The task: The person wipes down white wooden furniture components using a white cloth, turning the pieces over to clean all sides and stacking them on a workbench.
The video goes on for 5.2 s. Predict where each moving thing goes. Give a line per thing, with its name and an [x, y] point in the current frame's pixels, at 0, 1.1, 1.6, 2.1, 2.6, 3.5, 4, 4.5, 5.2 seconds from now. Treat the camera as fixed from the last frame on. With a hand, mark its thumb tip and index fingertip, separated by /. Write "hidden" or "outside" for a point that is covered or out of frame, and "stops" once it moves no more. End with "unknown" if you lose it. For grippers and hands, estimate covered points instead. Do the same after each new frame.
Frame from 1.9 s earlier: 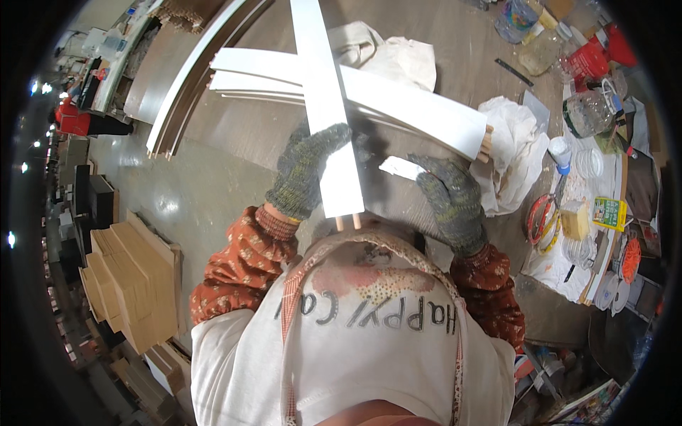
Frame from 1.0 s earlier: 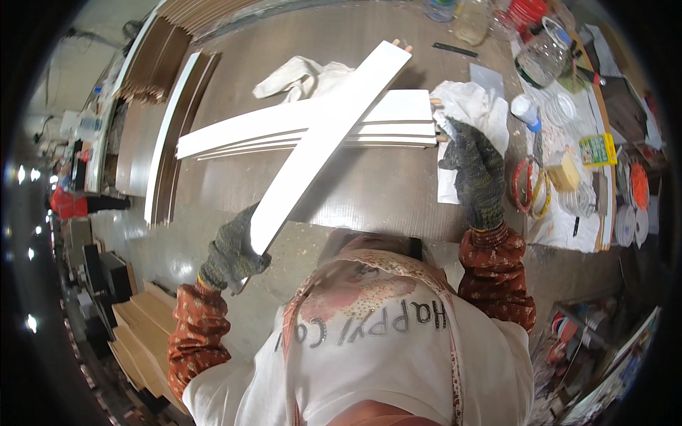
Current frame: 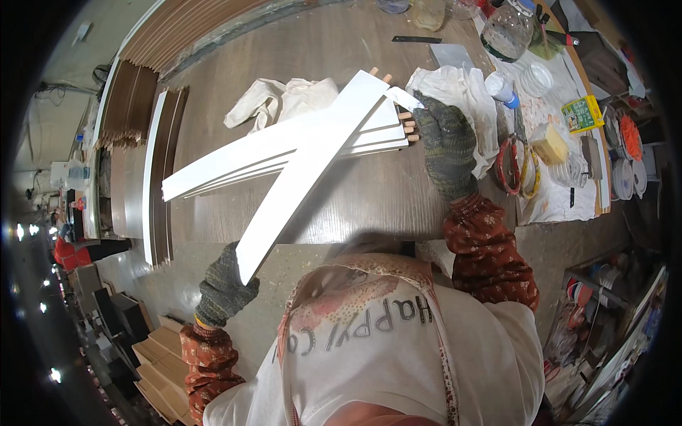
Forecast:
white wooden slat with dowels: [309, 163] [310, 161] [309, 159] [307, 160] [307, 161] [307, 145] [298, 136] [301, 140] [302, 142]
small scraper knife: [407, 100] [414, 96] [412, 95] [392, 110] [396, 102] [435, 93] [431, 112] [422, 130] [417, 133]
left hand: [253, 279]/[241, 243] [257, 277]/[242, 242] [256, 274]/[239, 239] [253, 278]/[241, 246] [256, 278]/[243, 245] [190, 184]/[198, 155] [287, 170]/[289, 108] [304, 154]/[307, 104] [314, 157]/[308, 105]
right hand: [427, 120]/[421, 100] [426, 113]/[428, 97] [429, 119]/[427, 101] [418, 126]/[412, 103] [420, 130]/[404, 108] [442, 122]/[434, 105] [433, 138]/[427, 120] [442, 143]/[433, 133] [445, 142]/[431, 123]

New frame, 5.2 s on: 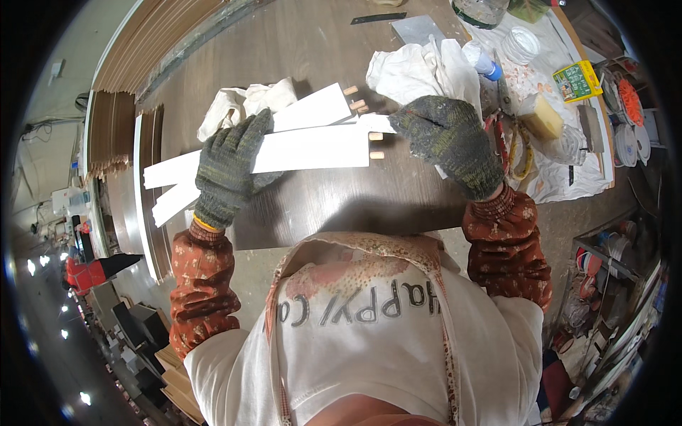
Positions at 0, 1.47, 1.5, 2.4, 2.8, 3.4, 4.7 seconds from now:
white wooden slat with dowels: [264, 152] [233, 157] [229, 159] [80, 210] [94, 247] [109, 244] [161, 251]
off-white wiping cloth: [248, 104] [248, 104] [248, 104] [248, 104] [232, 106] [145, 161] [131, 233]
left hand: [280, 165]/[263, 115] [247, 165]/[225, 125] [246, 165]/[223, 126] [101, 205]/[86, 199] [72, 254]/[72, 248] [83, 264]/[88, 252] [171, 297]/[190, 279]
right hand: [414, 130]/[395, 112] [587, 139]/[593, 134] [585, 133]/[593, 127] [232, 107]/[214, 80] [224, 113]/[215, 110] [147, 174]/[130, 162] [142, 226]/[119, 238]

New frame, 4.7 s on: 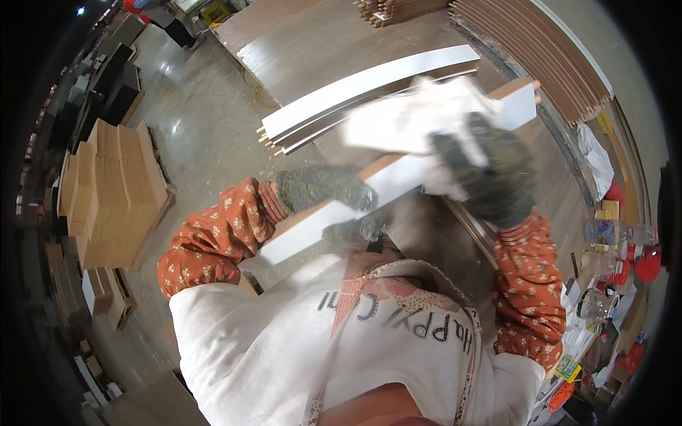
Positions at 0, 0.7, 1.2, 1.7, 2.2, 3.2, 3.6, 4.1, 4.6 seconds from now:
white wooden slat with dowels: [389, 179] [393, 57] [370, 71] stops
white wooden slat with dowels: [468, 198] [468, 198] [468, 198] [468, 198] [468, 198] [468, 198] [478, 209] [472, 202] [473, 197]
small scraper knife: hidden hidden hidden hidden hidden hidden [544, 379] [558, 394] hidden
off-white wiping cloth: [418, 122] [528, 164] [525, 200] [539, 200] [503, 191] [565, 254] stops
left hand: [335, 236]/[361, 236] [397, 86]/[381, 49] [276, 132]/[289, 78] [292, 162]/[276, 143] [324, 201]/[316, 184] [466, 240]/[503, 210] [488, 258]/[521, 228] [491, 245]/[511, 214] [504, 250]/[532, 223]
right hand: [450, 156]/[434, 115] [548, 168]/[554, 141] [544, 205]/[551, 181] [558, 208]/[568, 190] [535, 232]/[547, 206] [561, 359]/[573, 356] [536, 390]/[540, 384] [543, 395]/[553, 389] [562, 351]/[570, 345]

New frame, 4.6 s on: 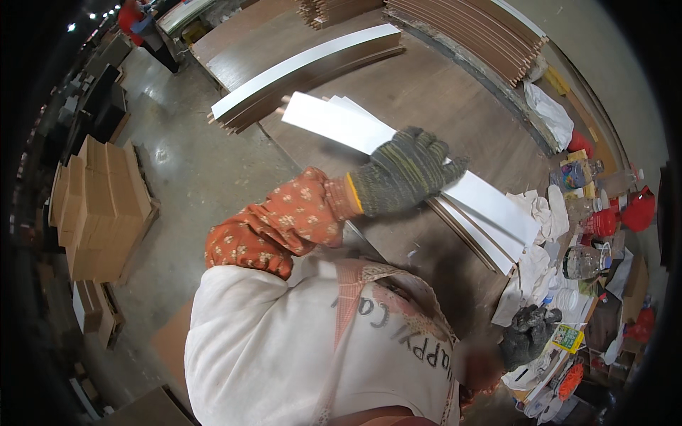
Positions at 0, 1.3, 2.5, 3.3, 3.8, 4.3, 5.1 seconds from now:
white wooden slat with dowels: [416, 160] [449, 187] [457, 190] [447, 194] [450, 194] [451, 193] [451, 189]
small scraper knife: hidden [515, 288] [493, 297] [440, 276] [434, 278] [440, 278] [462, 275]
left hand: [438, 192]/[462, 157] [428, 174]/[434, 150] [437, 231]/[445, 221] [426, 233]/[434, 214] [430, 229]/[436, 214] [431, 229]/[436, 215] [419, 235]/[435, 219]
right hand: [544, 321]/[555, 314] [488, 304]/[502, 287] [473, 315]/[474, 302] [449, 301]/[444, 287] [450, 300]/[448, 286] [443, 300]/[441, 291] [471, 293]/[466, 280]

